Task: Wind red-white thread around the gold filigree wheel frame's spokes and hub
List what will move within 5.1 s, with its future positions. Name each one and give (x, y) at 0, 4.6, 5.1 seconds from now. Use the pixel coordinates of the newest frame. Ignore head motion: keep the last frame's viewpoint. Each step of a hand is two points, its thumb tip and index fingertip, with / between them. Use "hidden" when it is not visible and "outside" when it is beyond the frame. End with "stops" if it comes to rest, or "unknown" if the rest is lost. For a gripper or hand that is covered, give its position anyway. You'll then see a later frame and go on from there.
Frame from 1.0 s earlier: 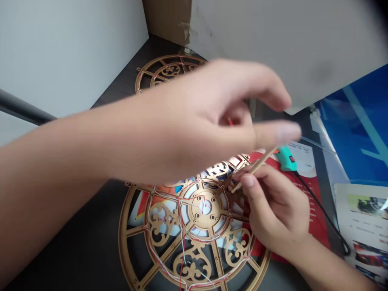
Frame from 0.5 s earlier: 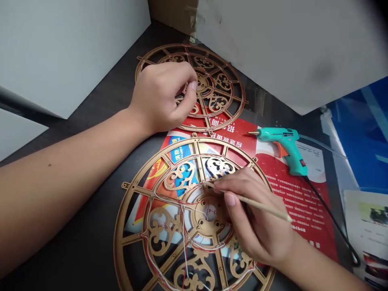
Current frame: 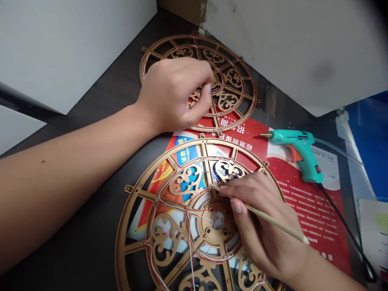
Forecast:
right hand: (233, 202)/(219, 199) (318, 195)/(317, 223) (313, 194)/(312, 220)

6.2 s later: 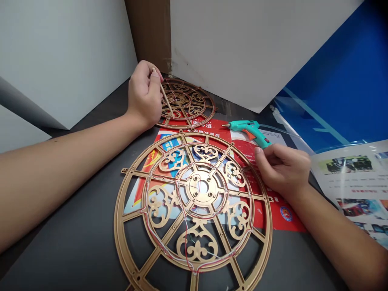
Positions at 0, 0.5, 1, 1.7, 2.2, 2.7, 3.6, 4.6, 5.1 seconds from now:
thin wooden stick: (163, 92) (164, 93) (164, 93) (167, 97) (168, 97) (167, 98) (170, 98) (166, 92) (167, 93)
left hand: (159, 68)/(159, 81) (161, 70)/(161, 83) (156, 70)/(161, 83) (163, 67)/(162, 85) (167, 69)/(162, 86) (163, 73)/(163, 86) (164, 71)/(164, 86) (160, 71)/(162, 82) (161, 70)/(163, 83)
right hand: (257, 151)/(267, 167) (257, 150)/(267, 167) (246, 165)/(249, 173) (197, 176)/(186, 177) (197, 175)/(188, 176) (199, 166)/(191, 171) (190, 157)/(190, 166) (207, 142)/(200, 148) (206, 148)/(187, 147)

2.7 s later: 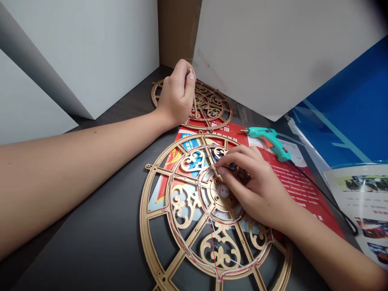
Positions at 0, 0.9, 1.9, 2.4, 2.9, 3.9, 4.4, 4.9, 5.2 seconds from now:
right hand: (221, 168)/(212, 172) (212, 158)/(210, 168) (229, 145)/(222, 150) (229, 151)/(211, 148) (223, 167)/(205, 177) (234, 158)/(220, 164) (230, 163)/(218, 176) (224, 167)/(207, 176) (223, 170)/(206, 176)

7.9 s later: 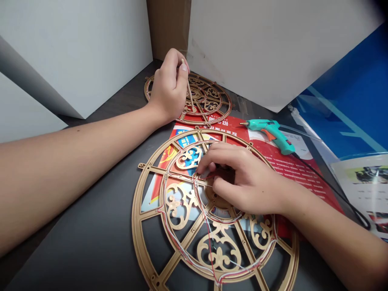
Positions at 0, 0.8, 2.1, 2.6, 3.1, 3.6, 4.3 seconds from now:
right hand: (217, 181)/(202, 183) (210, 184)/(195, 183) (212, 182)/(192, 191) (211, 181)/(192, 192) (207, 185)/(194, 195) (200, 190)/(203, 204) (213, 181)/(197, 187)

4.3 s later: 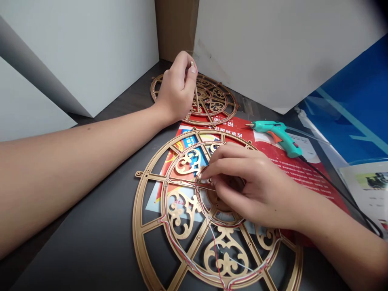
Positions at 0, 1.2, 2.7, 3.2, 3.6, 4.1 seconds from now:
right hand: (218, 181)/(202, 187) (221, 174)/(201, 179) (188, 220)/(197, 191) (189, 218)/(196, 195) (196, 195)/(196, 198) (196, 188)/(193, 196)

